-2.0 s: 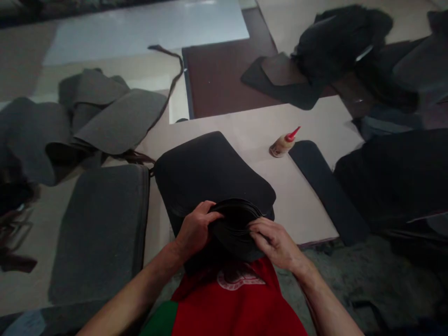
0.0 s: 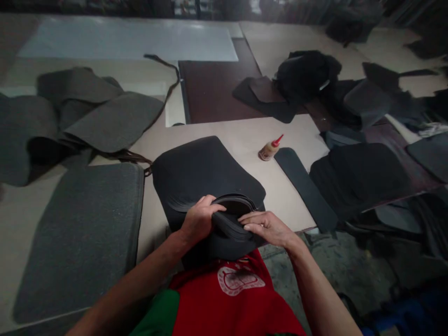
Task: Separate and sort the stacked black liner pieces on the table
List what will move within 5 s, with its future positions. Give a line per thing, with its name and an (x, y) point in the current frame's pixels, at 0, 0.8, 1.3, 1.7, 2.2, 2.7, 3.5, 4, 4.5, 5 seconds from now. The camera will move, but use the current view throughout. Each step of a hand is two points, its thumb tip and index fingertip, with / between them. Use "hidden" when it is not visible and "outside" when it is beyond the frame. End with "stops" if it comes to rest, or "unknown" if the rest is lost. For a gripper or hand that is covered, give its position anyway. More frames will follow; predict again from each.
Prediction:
left hand: (216, 214)/(225, 210) (214, 215)/(228, 200) (220, 215)/(228, 213) (223, 214)/(228, 212) (223, 214)/(228, 212) (219, 217)/(233, 204) (219, 214)/(229, 210) (217, 214)/(230, 210) (218, 215)/(229, 210) (217, 216)/(233, 209)
right hand: (244, 227)/(238, 229) (244, 209)/(249, 209) (249, 209)/(253, 211) (254, 223)/(251, 213) (253, 220)/(245, 221) (248, 204)/(251, 211) (253, 229)/(245, 227) (251, 219)/(248, 224) (252, 216)/(250, 221) (251, 205)/(249, 208)

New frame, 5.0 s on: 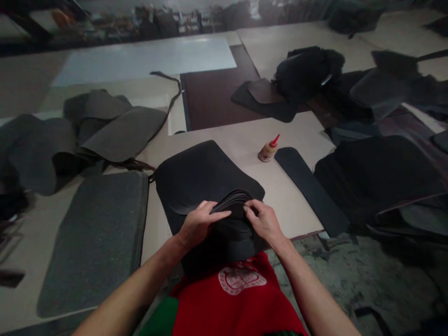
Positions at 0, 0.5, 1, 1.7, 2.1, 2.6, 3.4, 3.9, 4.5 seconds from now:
right hand: (247, 208)/(246, 210) (248, 232)/(241, 229) (250, 216)/(247, 220) (245, 204)/(245, 206) (254, 223)/(251, 222) (248, 230)/(240, 229) (246, 216)/(248, 220) (247, 234)/(241, 230) (246, 230)/(241, 226)

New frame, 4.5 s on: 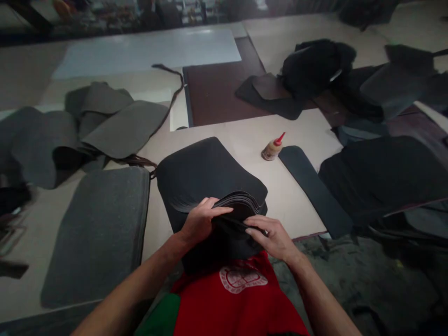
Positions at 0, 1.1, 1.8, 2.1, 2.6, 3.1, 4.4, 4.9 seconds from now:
right hand: (248, 230)/(242, 226) (251, 228)/(248, 224) (247, 213)/(250, 222) (246, 207)/(251, 216) (253, 231)/(248, 227) (252, 211)/(251, 219) (252, 223)/(247, 222) (253, 218)/(247, 219)

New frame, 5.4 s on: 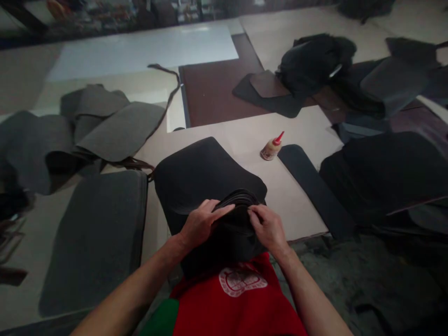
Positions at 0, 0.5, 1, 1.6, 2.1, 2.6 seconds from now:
right hand: (251, 211)/(247, 214) (255, 219)/(252, 219) (251, 233)/(245, 231) (251, 210)/(250, 213) (250, 229)/(246, 226) (246, 233)/(242, 224)

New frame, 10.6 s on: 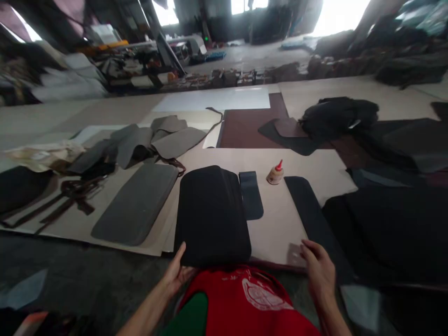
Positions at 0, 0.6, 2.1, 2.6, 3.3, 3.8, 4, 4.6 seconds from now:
stack of black liner pieces: (212, 217) (202, 200) (209, 193) stops
left hand: (188, 246)/(195, 253) (205, 206)/(206, 206) (198, 219)/(212, 191) (197, 219)/(211, 191) (197, 220)/(210, 192) stops
right hand: (303, 247)/(304, 244) (213, 237)/(218, 209) (220, 221)/(234, 202) (234, 189)/(230, 196) (230, 195)/(232, 192) (228, 190)/(227, 196) (228, 190)/(227, 198) (226, 195)/(228, 195)

